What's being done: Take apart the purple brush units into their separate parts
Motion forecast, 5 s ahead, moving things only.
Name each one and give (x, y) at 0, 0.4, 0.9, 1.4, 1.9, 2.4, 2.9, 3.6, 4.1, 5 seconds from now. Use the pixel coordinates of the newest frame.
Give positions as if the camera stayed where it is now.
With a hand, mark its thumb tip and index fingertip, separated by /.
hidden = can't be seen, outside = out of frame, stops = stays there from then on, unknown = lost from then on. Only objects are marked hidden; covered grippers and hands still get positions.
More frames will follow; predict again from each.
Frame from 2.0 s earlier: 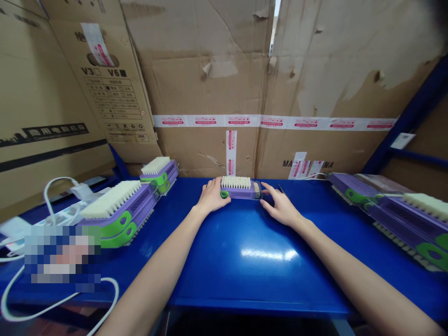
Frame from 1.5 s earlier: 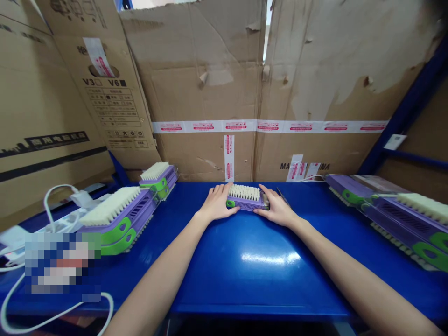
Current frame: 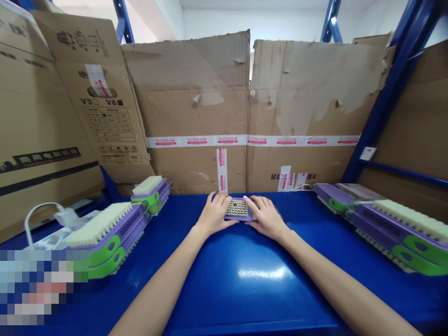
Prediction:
purple brush body: (236, 209) (236, 210) (233, 208) (227, 204) (227, 205) (230, 206) (230, 205) (226, 202) stops
thin screwdriver: hidden hidden hidden hidden hidden hidden (270, 205) (261, 200) (260, 201) (257, 205)
left hand: (236, 220)/(235, 201) (236, 217)/(236, 198) (233, 216)/(231, 201) (228, 217)/(224, 198) (229, 213)/(225, 198) (232, 218)/(228, 198) (239, 218)/(233, 200) (235, 214)/(235, 197) (236, 215)/(235, 198) (243, 202)/(239, 194)
right hand: (246, 220)/(242, 196) (251, 216)/(241, 196) (258, 218)/(246, 193) (252, 212)/(255, 192) (255, 211)/(258, 193) (266, 200)/(267, 189) (276, 210)/(272, 203) (264, 201)/(258, 196) (264, 202)/(257, 196) (259, 205)/(253, 203)

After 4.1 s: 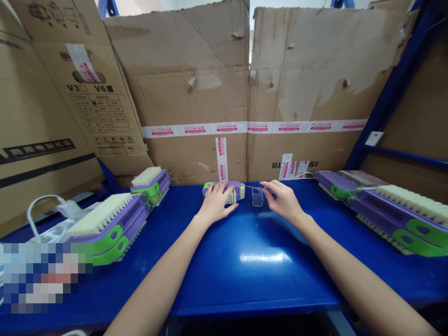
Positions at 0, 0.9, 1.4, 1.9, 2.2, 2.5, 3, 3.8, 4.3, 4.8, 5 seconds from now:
small sponge head with green base: (242, 191) (243, 193) (242, 194) (243, 192) (242, 193) (242, 194) (245, 191) (258, 188) (257, 196) stops
thin screwdriver: (260, 189) (258, 193) (256, 198) (267, 186) (270, 195) (268, 194) (276, 205) hidden hidden hidden hidden
left hand: (236, 204)/(235, 187) (243, 190)/(240, 183) (242, 192)/(241, 185) (245, 194)/(239, 186) (244, 194)/(239, 188) (241, 194)/(239, 187) (244, 195)/(242, 188) (243, 195)/(240, 184) (240, 195)/(238, 180) (237, 194)/(236, 180) (236, 194)/(235, 180)
right hand: (265, 190)/(258, 185) (259, 193)/(253, 191) (256, 201)/(250, 193) (269, 191)/(267, 182) (273, 198)/(273, 191) (270, 195)/(271, 189) (246, 197)/(242, 183) (258, 180)/(261, 182) (255, 188)/(255, 189) (254, 206)/(252, 185) (254, 207)/(251, 185)

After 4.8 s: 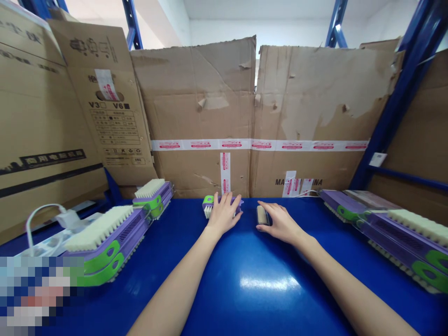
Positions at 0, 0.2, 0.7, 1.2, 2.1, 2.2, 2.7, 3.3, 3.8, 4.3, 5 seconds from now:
purple brush body: (224, 205) (223, 206) (224, 206) (224, 205) (236, 205) stops
clear plastic cap: (264, 217) (263, 218) (260, 221) (258, 217) (261, 213) (261, 213) (261, 213) (262, 215) (274, 207) (309, 207) (317, 207)
small sponge head with green base: (262, 215) (261, 215) (258, 218) (256, 214) (259, 211) (259, 211) (259, 211) (260, 212) (272, 202) (306, 204) (314, 204)
left hand: (240, 211)/(240, 196) (240, 211)/(239, 196) (239, 210)/(239, 196) (239, 209)/(231, 193) (241, 211)/(235, 195) (238, 208)/(231, 193) (236, 209)/(225, 196) (233, 215)/(230, 197) stops
right hand: (259, 225)/(256, 202) (258, 226)/(255, 202) (254, 227)/(254, 205) (257, 222)/(252, 206) (261, 219)/(257, 202) (261, 217)/(258, 201) (264, 212)/(264, 201) (258, 218)/(257, 210) (276, 202)/(274, 205) (310, 207)/(308, 207) (314, 210)/(319, 206)

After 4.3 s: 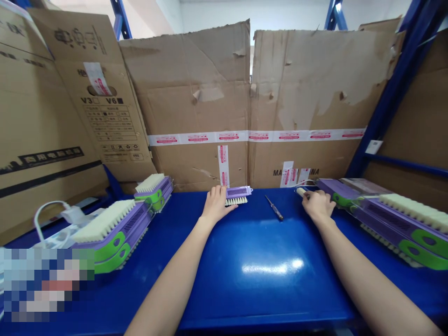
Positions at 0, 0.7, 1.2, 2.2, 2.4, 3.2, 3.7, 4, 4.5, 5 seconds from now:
purple brush body: (234, 195) (234, 195) (233, 194) (236, 196) (241, 198) (245, 198) (245, 200) (249, 198) stops
clear plastic cap: (305, 195) (312, 195) (311, 193) hidden hidden (316, 195) stops
small sponge head with green base: (302, 192) (309, 192) (309, 191) (311, 189) stops
left hand: (235, 205)/(227, 189) (235, 205)/(227, 188) (235, 205)/(227, 188) (233, 199)/(231, 190) (235, 202)/(234, 192) (238, 208)/(242, 190) (235, 208)/(240, 190) (230, 206)/(226, 190) (230, 206)/(228, 200) (235, 200)/(237, 196)
right hand: (305, 196)/(304, 195) (310, 198)/(315, 195) (304, 197)/(310, 196) (301, 194)/(309, 189) (282, 189)/(286, 179) (255, 206)/(254, 185) (256, 207)/(250, 184) (258, 204)/(256, 184) (259, 204)/(255, 184) (255, 206)/(254, 184)

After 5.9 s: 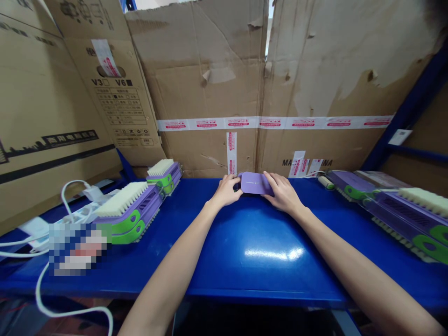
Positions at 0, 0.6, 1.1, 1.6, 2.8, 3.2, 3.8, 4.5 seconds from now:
thin metal spring: hidden (215, 166) (226, 168) (247, 177) (248, 175) (235, 163) (213, 170) (219, 190)
small green plastic insert: hidden (219, 155) (237, 163) (264, 175) (266, 176) (267, 175) (270, 173) (304, 167)
left hand: (243, 189)/(245, 185) (215, 169)/(213, 167) (221, 166)/(220, 167) (239, 168)/(238, 173) (238, 169)/(235, 182) (220, 161)/(224, 176) (200, 168)/(203, 178) (215, 177)/(214, 180)
right hand: (263, 193)/(264, 170) (265, 189)/(270, 167) (257, 192)/(260, 176) (268, 176)/(267, 169) (265, 179)/(267, 169) (265, 182)/(269, 166) (267, 181)/(272, 165) (299, 172)/(304, 165)

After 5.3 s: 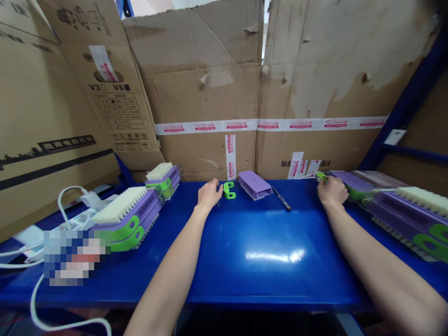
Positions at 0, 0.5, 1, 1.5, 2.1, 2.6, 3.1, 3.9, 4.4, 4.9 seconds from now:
green U-shaped end clip: (229, 190) (229, 190) (229, 190) (233, 193) (234, 175) (256, 168) (315, 180) (315, 180) (317, 179) (313, 179)
left hand: (221, 185)/(219, 186) (222, 186)/(219, 187) (224, 185)/(220, 187) (241, 200)/(238, 186) (243, 184)/(238, 172) (251, 188)/(247, 172) (238, 193)/(234, 187) (242, 199)/(235, 191) stops
right hand: (322, 181)/(322, 178) (322, 181)/(322, 181) (297, 182)/(296, 180) (271, 181)/(266, 176) (247, 193)/(244, 183) (260, 177)/(264, 166) (309, 186)/(315, 182) (314, 187)/(322, 181) (314, 186)/(325, 180) (313, 185)/(321, 179)

